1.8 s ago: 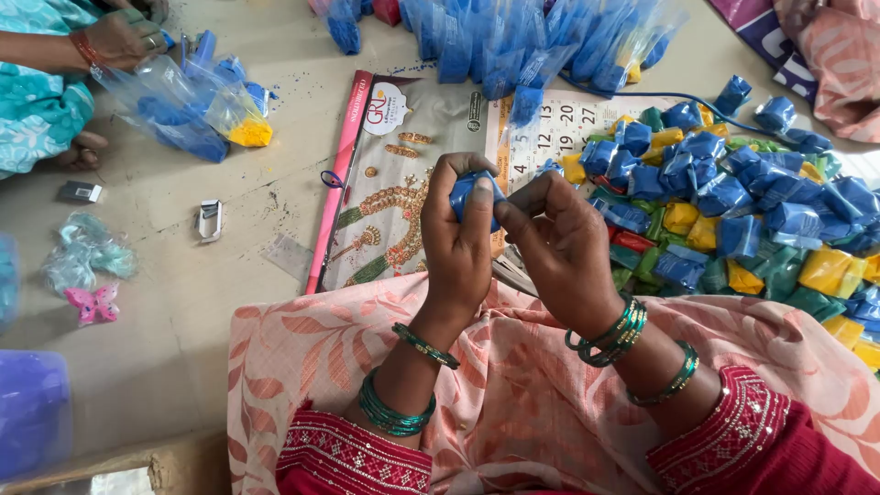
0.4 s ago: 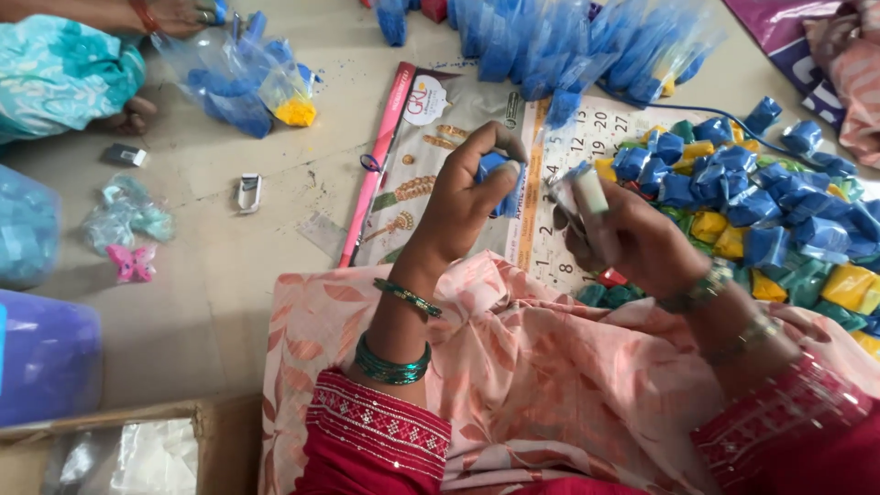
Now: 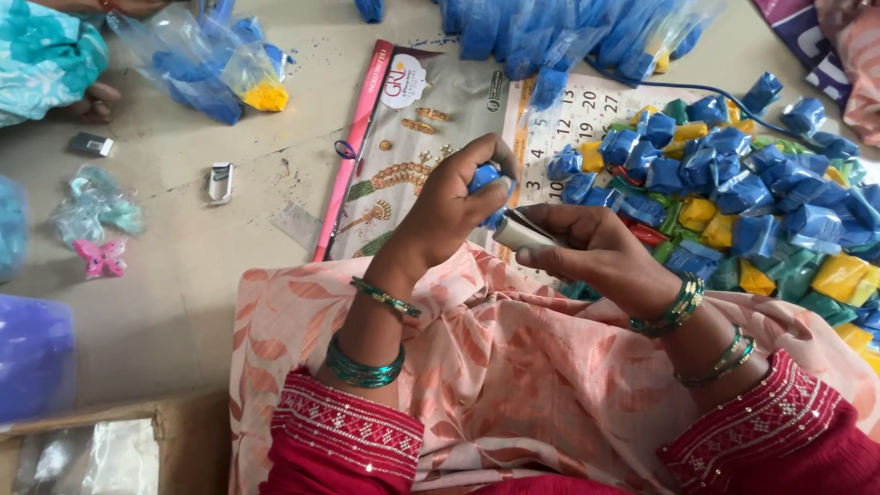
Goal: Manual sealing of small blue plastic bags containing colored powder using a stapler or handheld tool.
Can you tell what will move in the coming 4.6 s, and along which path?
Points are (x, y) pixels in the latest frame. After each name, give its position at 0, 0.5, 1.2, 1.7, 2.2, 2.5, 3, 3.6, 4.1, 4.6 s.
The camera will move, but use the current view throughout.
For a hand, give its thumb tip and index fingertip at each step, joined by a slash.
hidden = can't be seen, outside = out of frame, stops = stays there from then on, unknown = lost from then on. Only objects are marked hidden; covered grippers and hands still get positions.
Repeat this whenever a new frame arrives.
small folded blue powder packet: (487, 190) (497, 209) (499, 198) (505, 191) (485, 191) (451, 181) (500, 211) outside hidden hidden
small white and metal stapler: (524, 234) (530, 238) (534, 233) (534, 218) (520, 220) (505, 254) (513, 260) (523, 268) stops
left hand: (509, 187)/(510, 178) (517, 211)/(519, 205) (531, 234)/(523, 205) (541, 211)/(522, 207) (479, 162)/(484, 172) (429, 151)/(446, 154) (476, 182)/(501, 194) (501, 153)/(518, 170) (440, 157)/(449, 152) (433, 158)/(446, 153)
right hand: (532, 257)/(511, 221) (539, 261)/(516, 237) (548, 247)/(520, 227) (547, 233)/(530, 222) (517, 243)/(518, 200) (497, 255)/(522, 239) (499, 239)/(507, 176) (844, 183)/outside (624, 179)/(629, 154) (534, 148)/(546, 123)

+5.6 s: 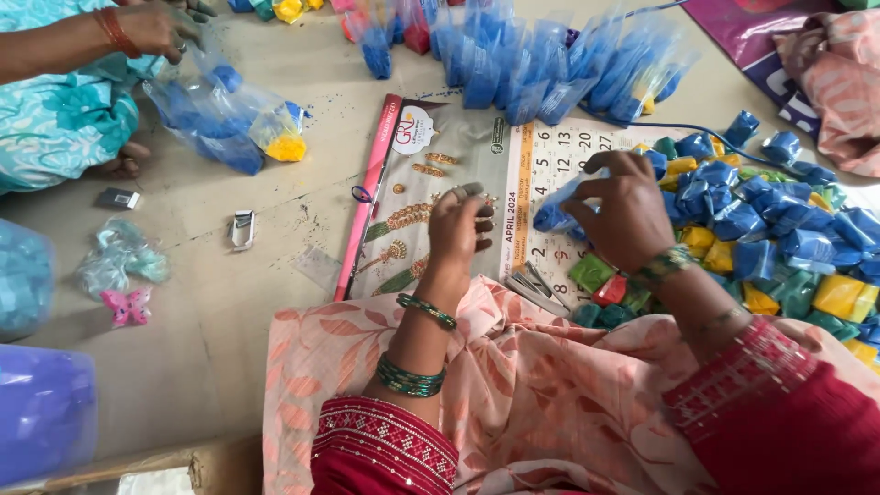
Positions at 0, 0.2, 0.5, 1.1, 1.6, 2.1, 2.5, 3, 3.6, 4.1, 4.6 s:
clear open bag of blue powder: (558, 208) (559, 205) (577, 201) (593, 216) (527, 186) (538, 175) (557, 175) (605, 202) (737, 233) (672, 211) (654, 207)
left hand: (482, 200)/(482, 192) (517, 214)/(527, 199) (517, 214)/(532, 200) (532, 221)/(534, 233) (498, 203)/(510, 207) (501, 196)/(510, 193) (507, 198)/(514, 190) (605, 168)/(573, 152) (796, 199)/(771, 160) (633, 251)/(608, 233) (615, 239)/(586, 212)
right hand: (569, 210)/(574, 203) (580, 197)/(588, 184) (605, 188)/(607, 172) (605, 191)/(608, 181) (572, 252)/(580, 213) (545, 235)/(555, 215) (553, 230)/(553, 222) (556, 247)/(559, 236) (618, 257)/(620, 259) (613, 261)/(621, 265) (610, 266)/(612, 261)

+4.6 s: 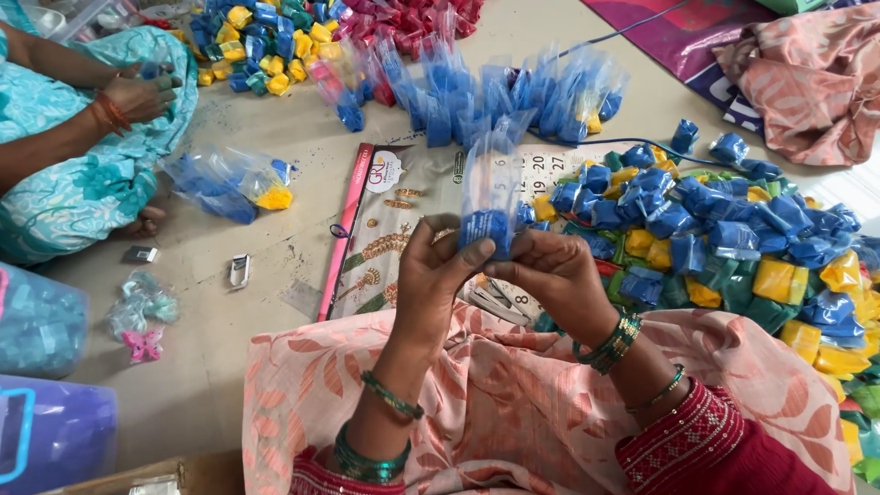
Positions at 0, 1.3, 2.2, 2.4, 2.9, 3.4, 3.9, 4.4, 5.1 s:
clear open bag of blue powder: (487, 214) (440, 217) (447, 242) (445, 240) (443, 243) (433, 235) (414, 225) (429, 233) (449, 243)
left hand: (484, 245)/(464, 224) (427, 223)/(418, 222) (425, 225)/(421, 224) (417, 223)/(414, 219) (414, 222)/(415, 216) (401, 217)/(403, 211) (379, 210)/(384, 205) (403, 214)/(402, 211) (438, 227)/(432, 226)
right hand: (500, 270)/(501, 265) (458, 262)/(468, 261) (456, 228)/(461, 214) (457, 237)/(478, 209) (439, 250)/(440, 224) (431, 261)/(437, 228) (428, 276)/(442, 244) (433, 267)/(440, 235) (463, 234)/(469, 226)

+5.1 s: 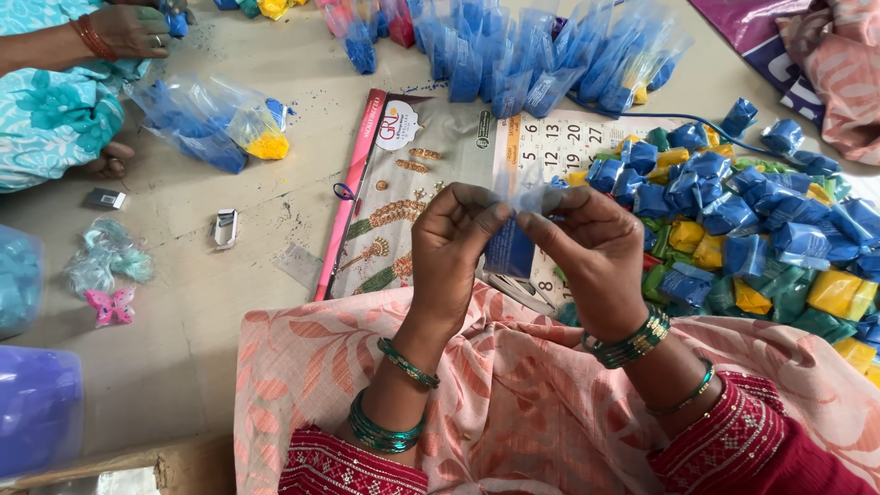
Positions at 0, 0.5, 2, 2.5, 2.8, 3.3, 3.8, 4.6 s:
clear open bag of blue powder: (512, 230) (518, 238) (495, 224) (505, 223) (502, 231) (506, 224) (501, 220) (490, 229)
left hand: (500, 209)/(492, 207) (516, 219)/(508, 210) (434, 197)/(431, 192) (444, 199)/(442, 193) (440, 201)/(439, 196) (450, 199)/(449, 192) stops
right hand: (531, 221)/(538, 211) (542, 214)/(554, 159) (502, 219)/(501, 217) (511, 213)/(513, 213) (514, 215)/(521, 212) (513, 213)/(520, 213) (510, 213)/(513, 210) (504, 227)/(507, 223)

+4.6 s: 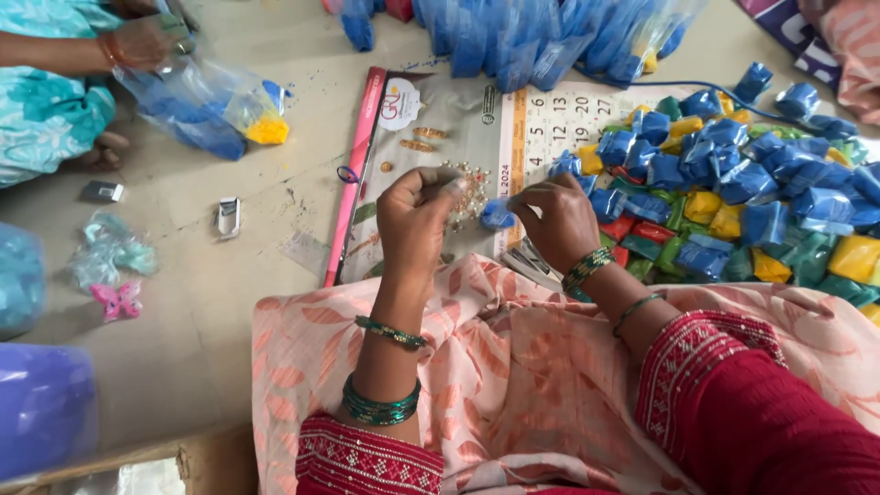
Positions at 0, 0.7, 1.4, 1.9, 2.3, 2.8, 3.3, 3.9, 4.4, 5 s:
clear open bag of blue powder: (499, 213) (502, 216) (496, 218) (493, 221) (497, 201) (542, 207) (523, 201) (520, 200) (517, 210) (517, 199)
left hand: (460, 182)/(461, 176) (471, 194)/(473, 184) (471, 195)/(471, 184) (479, 196)/(478, 187) (489, 225)/(480, 164) (543, 213)/(529, 195) (509, 186)/(502, 186) (504, 185)/(499, 179) (513, 191)/(505, 185) (503, 185)/(493, 158)
right hand: (514, 210)/(516, 206) (510, 205)/(509, 203) (510, 206)/(507, 206) (511, 202)/(510, 201) (525, 191)/(521, 182) (565, 154)/(558, 146) (555, 187)/(557, 153) (540, 181)/(546, 173) (545, 176)/(560, 139) (540, 180)/(537, 174)

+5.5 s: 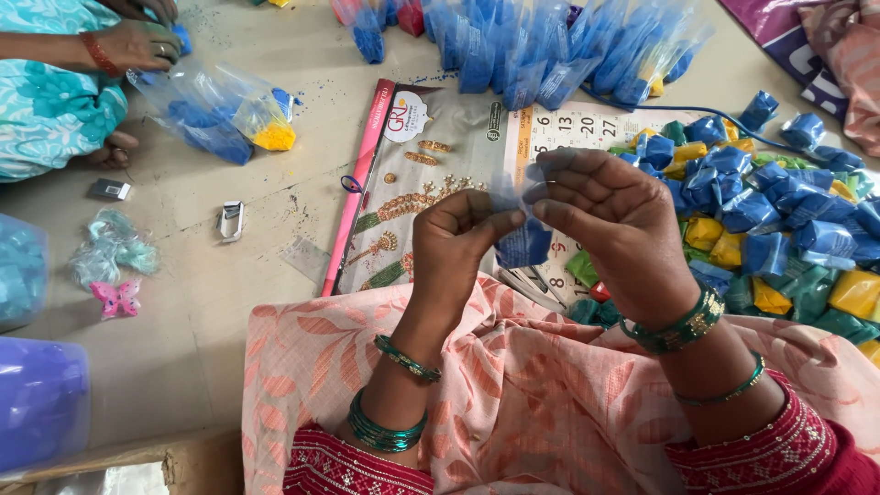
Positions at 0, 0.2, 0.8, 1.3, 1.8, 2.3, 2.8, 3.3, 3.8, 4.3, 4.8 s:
clear open bag of blue powder: (523, 227) (531, 243) (521, 234) (499, 221) (507, 224) (505, 224) (511, 227) (522, 243) (526, 248) (522, 246) (527, 235)
left hand: (517, 219)/(509, 216) (529, 236)/(525, 230) (509, 217)/(507, 209) (482, 199)/(487, 195) (494, 200)/(499, 193) (499, 197)/(494, 202) (506, 202)/(499, 206) (498, 203)/(509, 198) (496, 206)/(505, 211) (488, 203)/(503, 204) (517, 213)/(514, 216)
right hand: (550, 209)/(546, 167) (551, 209)/(549, 159) (531, 233)/(520, 203) (545, 212)/(530, 201) (525, 219)/(525, 210) (512, 224)/(514, 175) (525, 215)/(517, 204) (551, 204)/(534, 191) (555, 207)/(536, 209) (539, 222)/(532, 207) (544, 212)/(542, 173)

